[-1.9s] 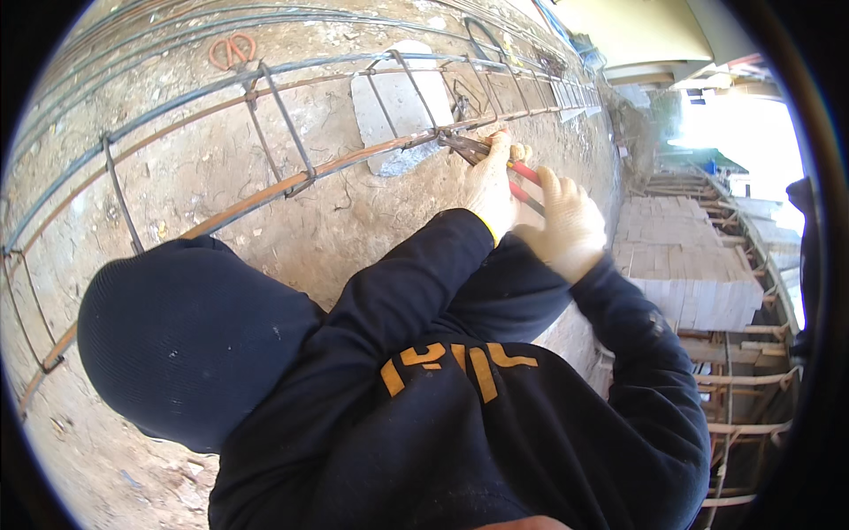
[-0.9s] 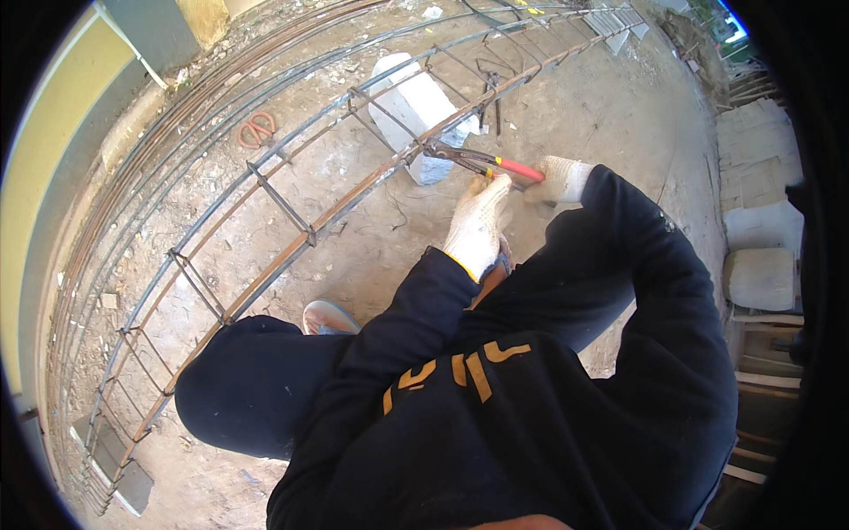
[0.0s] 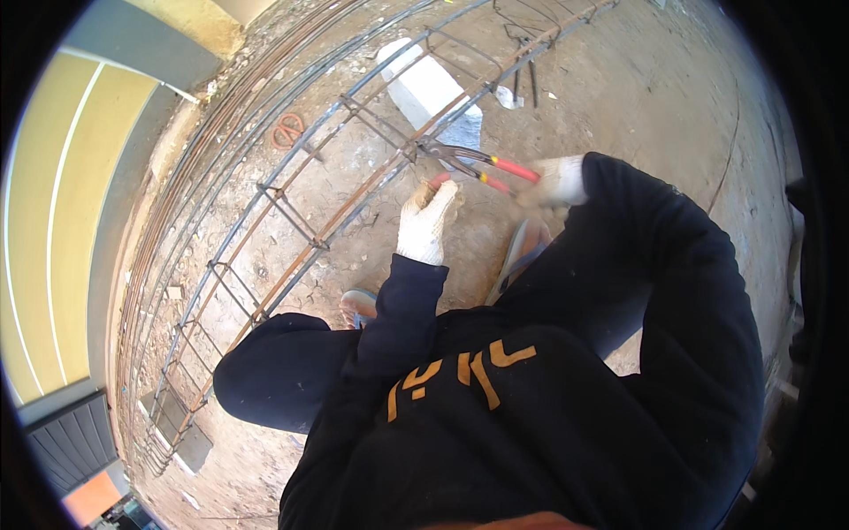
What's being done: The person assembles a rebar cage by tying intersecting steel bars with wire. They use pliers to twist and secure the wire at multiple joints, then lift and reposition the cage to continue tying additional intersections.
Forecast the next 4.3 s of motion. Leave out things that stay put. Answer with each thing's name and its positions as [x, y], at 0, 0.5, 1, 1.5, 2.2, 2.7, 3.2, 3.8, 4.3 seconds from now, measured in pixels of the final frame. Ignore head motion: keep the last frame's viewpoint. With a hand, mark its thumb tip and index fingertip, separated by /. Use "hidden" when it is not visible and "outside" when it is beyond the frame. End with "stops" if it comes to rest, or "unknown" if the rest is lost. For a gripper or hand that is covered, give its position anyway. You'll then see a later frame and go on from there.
red-handled pliers: [475, 164] [470, 170] [468, 150] [449, 115] [437, 133] [437, 132] [504, 198] [444, 210] [518, 159]
left hand: [450, 188]/[450, 180] [404, 151]/[391, 143] [431, 212]/[419, 196] [472, 258]/[459, 239] [467, 274]/[453, 262] [471, 263]/[458, 240] [459, 234]/[464, 231] [377, 205]/[382, 201] [369, 209]/[374, 210]
right hand: [523, 192]/[526, 198] [498, 208]/[508, 210] [487, 184]/[508, 190] [480, 140]/[490, 142] [460, 169]/[473, 182] [466, 141]/[481, 136] [524, 225]/[540, 243] [488, 206]/[471, 200] [545, 157]/[547, 141]

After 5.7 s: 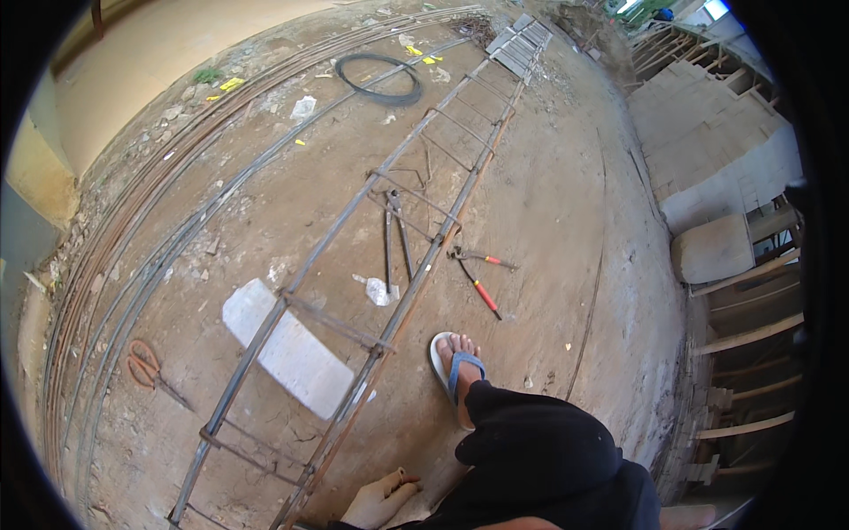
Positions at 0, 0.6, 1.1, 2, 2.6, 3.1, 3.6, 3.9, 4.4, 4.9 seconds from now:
coil of tie wire: [378, 78] [378, 78] [378, 78] [455, 115] [396, 94] [330, 165] [437, 226] [439, 219] [499, 230] [644, 252]
left hand: [406, 486]/[410, 478] [414, 247]/[381, 183] [358, 270]/[330, 219] [362, 230]/[324, 184] [358, 219]/[332, 185] [366, 227]/[336, 195] [365, 214]/[341, 179] [363, 211]/[336, 173] [515, 362]/[496, 314] [633, 396]/[620, 344]
right hand: [449, 378]/[467, 366] [457, 187]/[462, 173] [376, 116]/[393, 83] [457, 174]/[453, 167] [370, 114]/[367, 116] [344, 245]/[339, 241] [479, 286]/[483, 273] [414, 281]/[424, 262] [504, 247]/[499, 230] [693, 187]/[682, 191]

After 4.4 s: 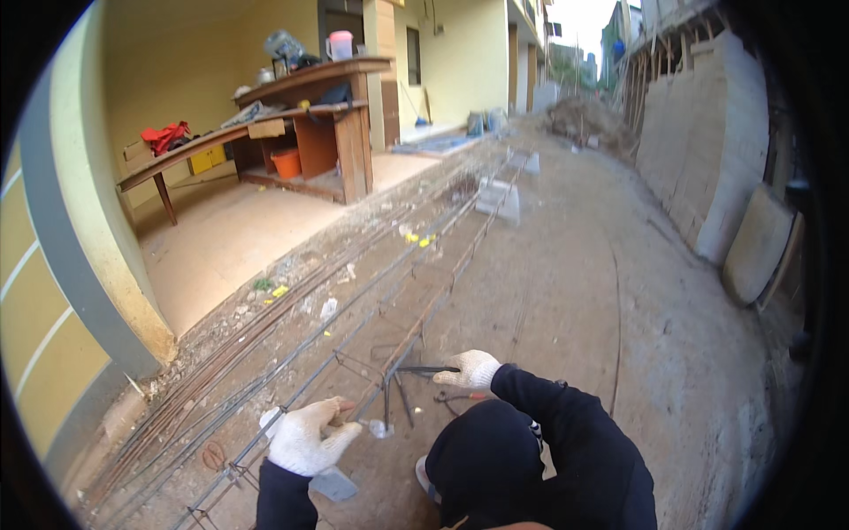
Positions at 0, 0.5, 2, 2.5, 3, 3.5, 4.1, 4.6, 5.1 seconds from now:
coil of tie wire: [427, 370] [514, 350] [339, 465] [348, 476] [356, 476] [359, 478] stops
strand of tie wire: hidden hidden hidden hidden hidden hidden [346, 478] [333, 493] [321, 493]
left hand: [356, 431]/[346, 407] [429, 456]/[423, 421] [372, 492]/[370, 472] [370, 509]/[362, 491] [349, 507]/[330, 497] [388, 507]/[352, 499] [363, 483]/[347, 485] [352, 499]/[349, 494] [337, 501]/[337, 496]
right hand: [436, 380]/[448, 369] [523, 271]/[546, 273] [396, 481]/[380, 473] [371, 484]/[368, 479] [366, 498]/[350, 488] [357, 497]/[361, 487] [355, 494]/[361, 484] [368, 509]/[367, 482] [372, 501]/[366, 490]

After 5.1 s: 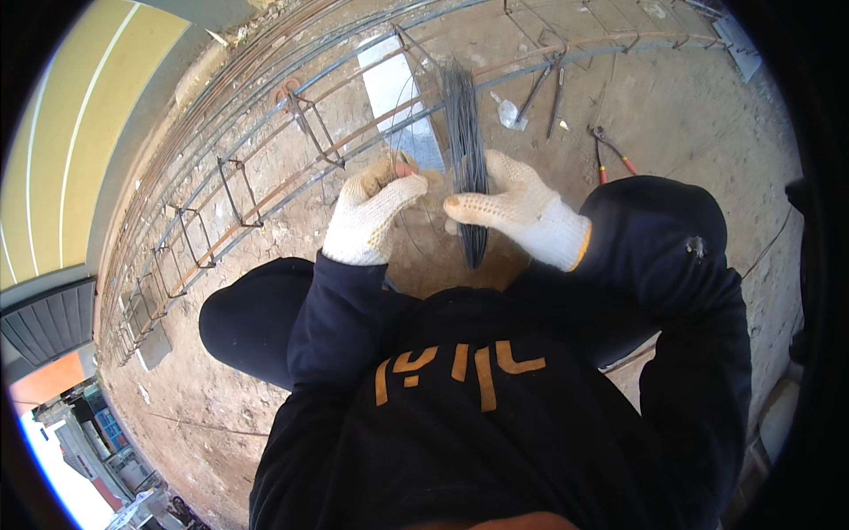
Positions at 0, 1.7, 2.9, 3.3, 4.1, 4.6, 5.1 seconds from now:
coil of tie wire: [466, 164] [782, 159] [688, 179] stops
strand of tie wire: [395, 156] [155, 302] [480, 228] [477, 218] [466, 205] [474, 188] [499, 201]
right hand: [458, 199]/[458, 180] [760, 143]/[765, 142] [496, 101]/[461, 91] [465, 139]/[432, 73] [461, 178]/[434, 114] [488, 140]/[466, 68] [509, 185]/[486, 133]

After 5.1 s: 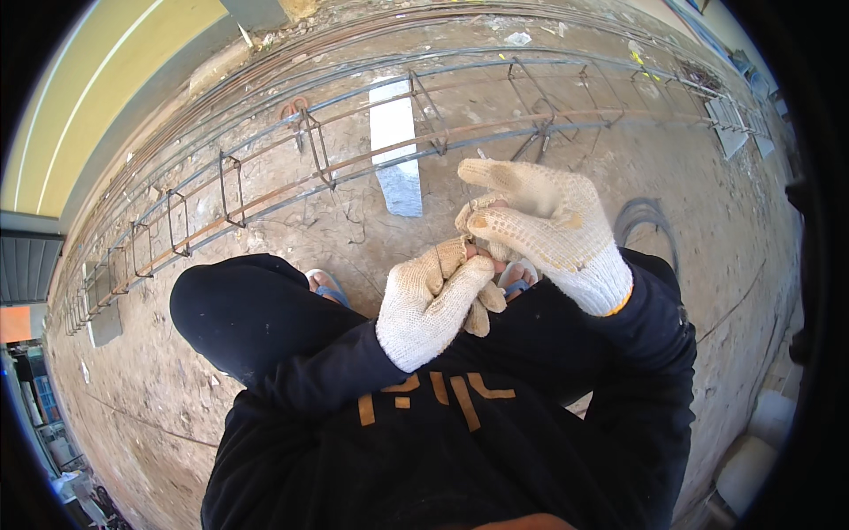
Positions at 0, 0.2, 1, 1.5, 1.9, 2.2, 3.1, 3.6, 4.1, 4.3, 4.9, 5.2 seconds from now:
strand of tie wire: [471, 236] [482, 250] [493, 221] [470, 227] [464, 229] [473, 224] [522, 221] [515, 225] [474, 240] [477, 236] stops
left hand: [476, 260]/[495, 263] [491, 270]/[510, 276] [485, 250]/[506, 249] [471, 247]/[494, 259] [468, 245]/[489, 254] [475, 250]/[492, 261] [483, 273]/[501, 265] [476, 279]/[492, 264] [462, 274]/[480, 265] [464, 267]/[480, 249] [464, 263]/[481, 247] [470, 272]/[484, 245]
right hand: [482, 222]/[470, 177] [478, 230]/[467, 201] [493, 184]/[487, 145] [473, 204]/[461, 164] [475, 208]/[474, 142] [478, 218]/[473, 165] [583, 85]/[572, 90] [571, 85]/[556, 97] [492, 206]/[481, 206] [499, 209]/[490, 207] [487, 197]/[490, 186] [483, 201]/[476, 184]

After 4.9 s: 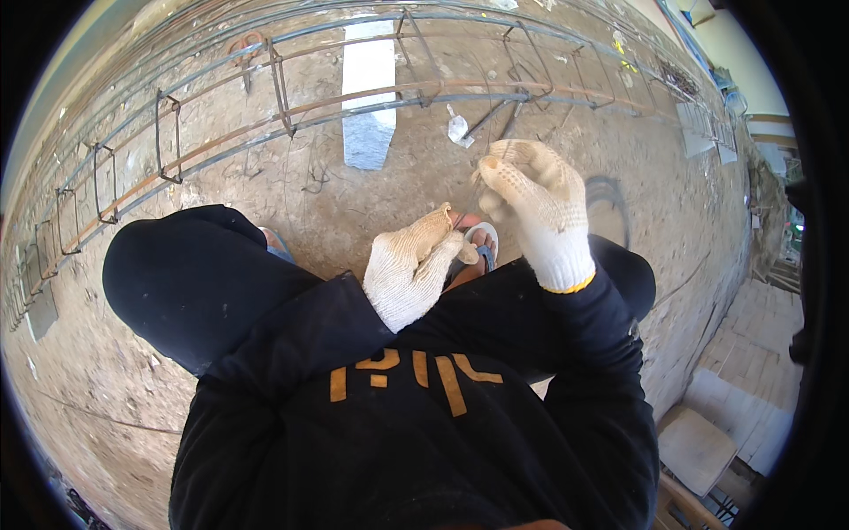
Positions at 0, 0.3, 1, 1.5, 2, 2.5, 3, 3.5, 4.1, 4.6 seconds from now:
strand of tie wire: [470, 205] [477, 206] [482, 209] [496, 207] [506, 209] [505, 216] [513, 212] [518, 213] [511, 219] [524, 219]
left hand: [454, 234]/[470, 217] [459, 245]/[475, 216] [454, 251]/[470, 223] [452, 256]/[467, 231] [449, 261]/[468, 237] [450, 265]/[470, 246] [450, 266]/[471, 246] [452, 268]/[470, 242] [447, 273]/[469, 247] [447, 271]/[466, 249]
right hand: [491, 165]/[488, 151] [486, 168]/[475, 147] [491, 173]/[485, 140] [504, 168]/[510, 141] [523, 166]/[523, 132] [524, 167]/[515, 141] [529, 162]/[529, 137] [545, 152]/[540, 132] [541, 159]/[539, 137] [560, 156]/[560, 133]

